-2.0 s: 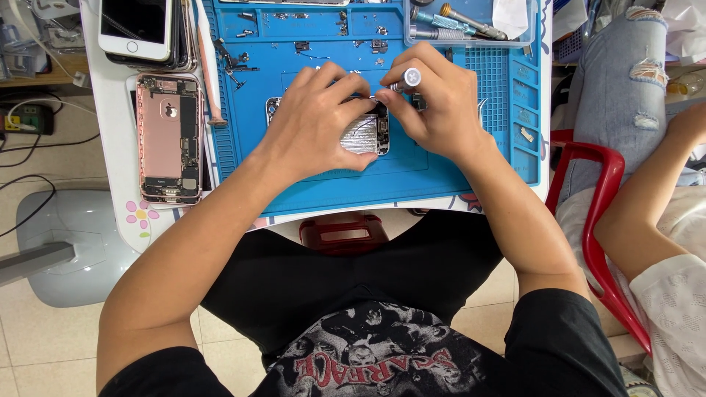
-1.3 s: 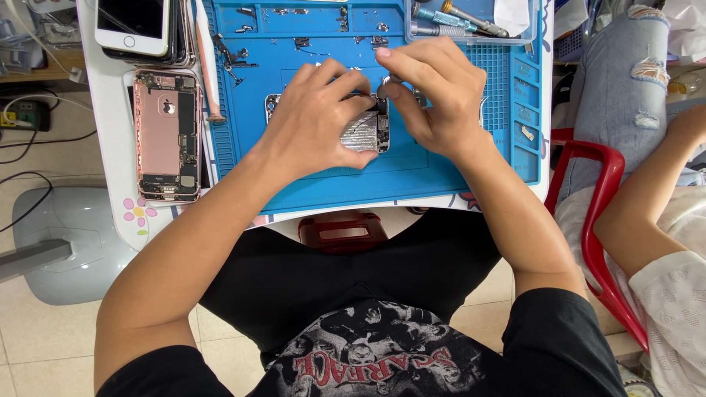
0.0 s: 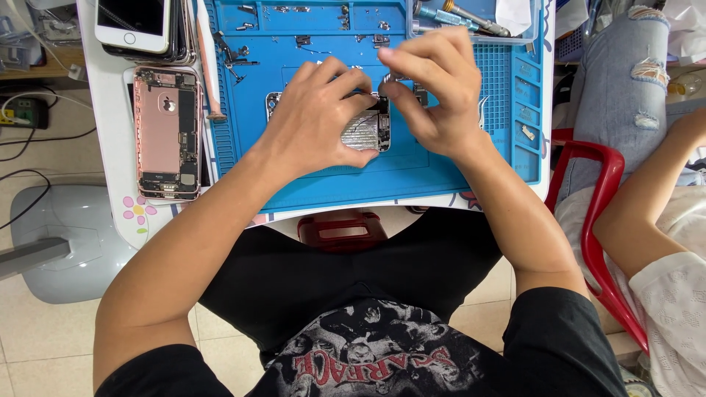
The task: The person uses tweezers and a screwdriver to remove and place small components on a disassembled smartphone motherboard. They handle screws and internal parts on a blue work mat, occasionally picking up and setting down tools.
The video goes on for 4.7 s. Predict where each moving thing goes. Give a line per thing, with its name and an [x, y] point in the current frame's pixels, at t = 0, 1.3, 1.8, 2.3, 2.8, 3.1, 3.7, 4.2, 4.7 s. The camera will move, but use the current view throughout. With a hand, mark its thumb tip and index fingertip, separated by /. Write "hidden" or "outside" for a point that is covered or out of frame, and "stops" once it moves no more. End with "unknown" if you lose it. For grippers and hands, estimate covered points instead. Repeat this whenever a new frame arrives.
silver precision screwdriver: [390, 78] hidden outside [473, 2] [473, 3] [474, 4] stops
left hand: [376, 154]/[369, 102] [382, 162]/[374, 106] [380, 161]/[373, 107] [381, 162]/[375, 98] [360, 99]/[355, 106] [370, 105]/[355, 107] [369, 110]/[356, 102] [357, 101]/[353, 105] [363, 98]/[360, 92]
right hand: [386, 75]/[384, 56] outside outside [495, 9]/[490, 3] stops

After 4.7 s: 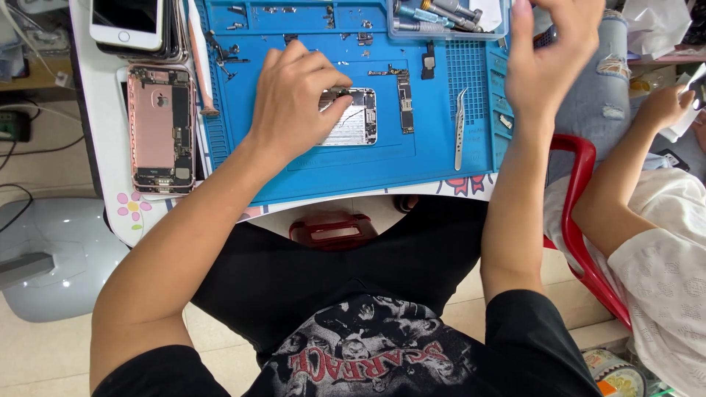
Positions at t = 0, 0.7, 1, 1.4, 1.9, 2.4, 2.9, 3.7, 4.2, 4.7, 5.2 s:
opened silver phone housing: [323, 117] [322, 113] [338, 105] [350, 116] [340, 131] [345, 115] [345, 113] [359, 103] stops
curved metal tweezers: [459, 130] [459, 130] [459, 130] [459, 130] [459, 130] [459, 130] [458, 123] [486, 63] [342, 0] [330, 4] [330, 10]
left hand: [351, 92]/[348, 86] [345, 77]/[339, 82] [346, 69]/[352, 64] [311, 83]/[324, 54] [290, 138]/[285, 117] [304, 130]/[324, 83] [312, 144]/[334, 94] [314, 106]/[343, 91] stops

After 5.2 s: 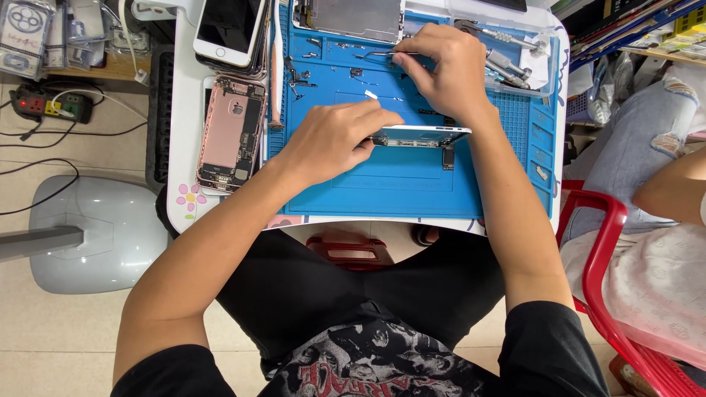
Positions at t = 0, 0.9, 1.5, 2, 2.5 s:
curved metal tweezers: [398, 54] [395, 54] [396, 55] [395, 54] [469, 134]
left hand: [367, 135]/[397, 125] [368, 141]/[393, 110] [364, 142]/[385, 112] [364, 141]/[384, 109] [365, 139]/[385, 105]
right hand: [396, 52]/[395, 53] [393, 54]/[393, 54] [391, 53]/[391, 52] [393, 51]/[392, 51] [457, 126]/[456, 127]

